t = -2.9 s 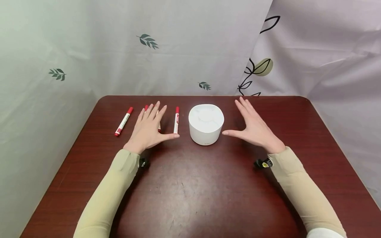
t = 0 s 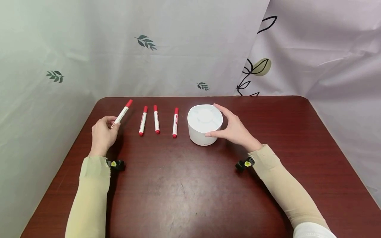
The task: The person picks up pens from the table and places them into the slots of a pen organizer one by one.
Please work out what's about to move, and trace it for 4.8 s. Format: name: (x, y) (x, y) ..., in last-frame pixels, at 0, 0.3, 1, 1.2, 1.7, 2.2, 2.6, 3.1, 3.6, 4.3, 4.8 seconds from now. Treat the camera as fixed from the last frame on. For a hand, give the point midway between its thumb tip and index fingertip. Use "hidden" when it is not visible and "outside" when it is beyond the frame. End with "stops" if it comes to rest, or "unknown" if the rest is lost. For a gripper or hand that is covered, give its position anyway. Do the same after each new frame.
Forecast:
white marker with red cap: (121, 115) (127, 112) (140, 105) (142, 101) (154, 97) (171, 101) (184, 110) (190, 115) (191, 116) (190, 112) (193, 108)
left hand: (111, 120) (116, 116) (127, 110) (129, 107) (137, 96) (158, 93) (177, 99) (187, 107) (188, 107) (179, 103) (158, 108)

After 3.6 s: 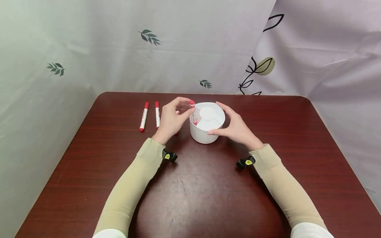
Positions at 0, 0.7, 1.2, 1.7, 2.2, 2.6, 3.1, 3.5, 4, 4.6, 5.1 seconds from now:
white marker with red cap: (194, 114) (193, 110) (196, 106) stops
white marker with red cap: (144, 117) (144, 117) (144, 117) (144, 117) (144, 117) (144, 117) (145, 116) (147, 116) (140, 103) (138, 91) (145, 83)
left hand: (190, 105) (182, 100) (160, 105) (144, 107) (143, 113) (142, 118) (140, 121) (139, 121) (132, 110) (128, 100) (131, 93)

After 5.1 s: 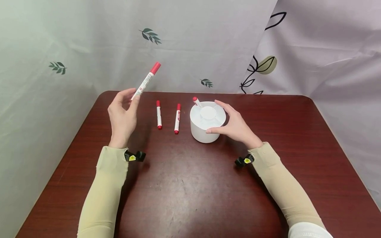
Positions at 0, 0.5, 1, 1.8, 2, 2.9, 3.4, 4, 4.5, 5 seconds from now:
white marker with red cap: (198, 103) (198, 103) (198, 103) (198, 103) (198, 103) (200, 101) (212, 101) (223, 115) stops
white marker with red cap: (145, 82) (159, 97) (175, 102) (192, 110) (193, 113) (195, 110) (204, 102) (220, 108) stops
left hand: (131, 92) (140, 92) (160, 94) (187, 100) (189, 104) (189, 103) (181, 103) (175, 103) (168, 100) (157, 100)

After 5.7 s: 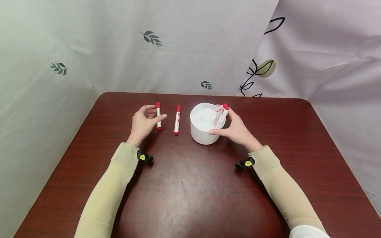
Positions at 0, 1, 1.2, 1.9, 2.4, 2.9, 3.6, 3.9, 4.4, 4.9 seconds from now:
white marker with red cap: (223, 117) (223, 117) (223, 117) (223, 117) (223, 117) (223, 117) (223, 117) (222, 120) (213, 127) (210, 128)
white marker with red cap: (220, 109) (220, 109) (220, 109) (220, 109) (220, 109) (220, 109) (220, 109) (222, 112) (220, 124) (217, 125)
white marker with red cap: (159, 116) (161, 113) (158, 112) (157, 102) (171, 99) (183, 98) (195, 108) (204, 103) (220, 106) (222, 108)
left hand: (156, 110) (151, 118) (148, 115) (141, 95) (157, 89) (172, 87) (193, 98) (192, 97) (185, 96) (179, 96)

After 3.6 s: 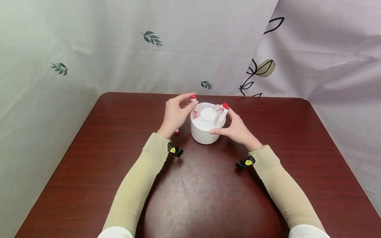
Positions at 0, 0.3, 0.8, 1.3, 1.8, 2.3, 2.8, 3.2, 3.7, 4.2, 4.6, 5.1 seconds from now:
white marker with red cap: (223, 116) (222, 119) (213, 127) (210, 127) (201, 125) stops
white marker with red cap: (220, 108) (222, 112) (220, 124) (217, 125) (210, 127) stops
white marker with red cap: (195, 108) (204, 103) (220, 106) (222, 107) (225, 115) stops
white marker with red cap: (177, 132) (177, 132) (177, 132) (177, 132) (177, 132) (177, 132) (177, 132) (177, 132) (177, 132) (183, 117) (183, 115) (185, 114)
left hand: (194, 98) (192, 97) (185, 96) (180, 95) (178, 95) (175, 95) (170, 98) (174, 109) (176, 124) (172, 125) (171, 124) (167, 117)

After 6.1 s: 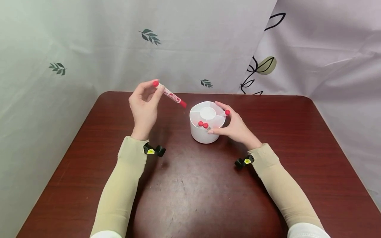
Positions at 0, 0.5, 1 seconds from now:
white marker with red cap: (170, 94) (187, 89) (194, 101)
left hand: (157, 83) (177, 76) (189, 90)

